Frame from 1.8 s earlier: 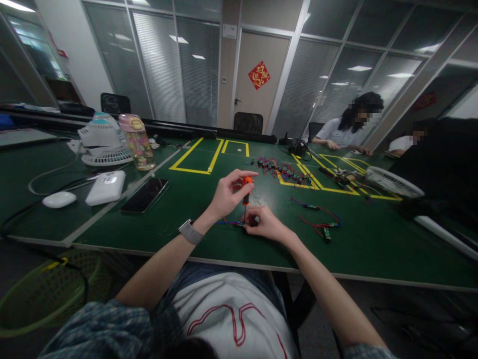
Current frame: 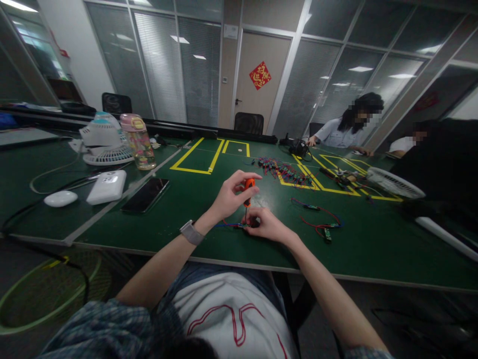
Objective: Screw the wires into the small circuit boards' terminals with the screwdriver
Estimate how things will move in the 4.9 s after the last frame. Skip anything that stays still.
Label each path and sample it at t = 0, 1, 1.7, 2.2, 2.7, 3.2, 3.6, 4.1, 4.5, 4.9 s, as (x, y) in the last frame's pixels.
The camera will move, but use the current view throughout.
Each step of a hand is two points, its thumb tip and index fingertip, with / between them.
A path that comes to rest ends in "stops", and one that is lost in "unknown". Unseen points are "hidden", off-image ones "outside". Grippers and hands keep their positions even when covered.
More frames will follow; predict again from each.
left hand: (258, 189)/(260, 181) (257, 189)/(259, 182) (258, 191)/(262, 181) (257, 189)/(260, 183) (254, 186)/(257, 180) (263, 196)/(251, 183) (262, 193)/(261, 181) (258, 187)/(256, 182) (252, 182)/(260, 179) (255, 183)/(261, 181)

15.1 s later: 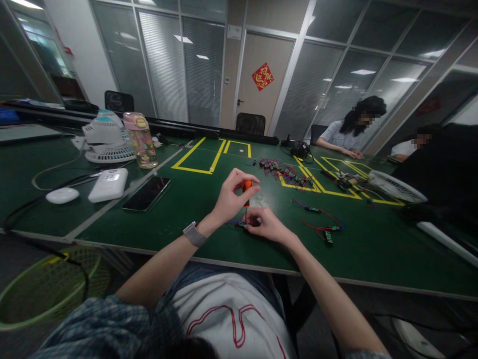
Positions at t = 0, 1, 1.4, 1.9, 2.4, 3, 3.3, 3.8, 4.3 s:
left hand: (258, 187)/(260, 183) (251, 181)/(261, 177) (254, 183)/(258, 180) (253, 182)/(258, 179) (250, 181)/(260, 175) (258, 187)/(260, 180) (256, 186)/(256, 175) (259, 189)/(259, 180) (252, 181)/(260, 179)

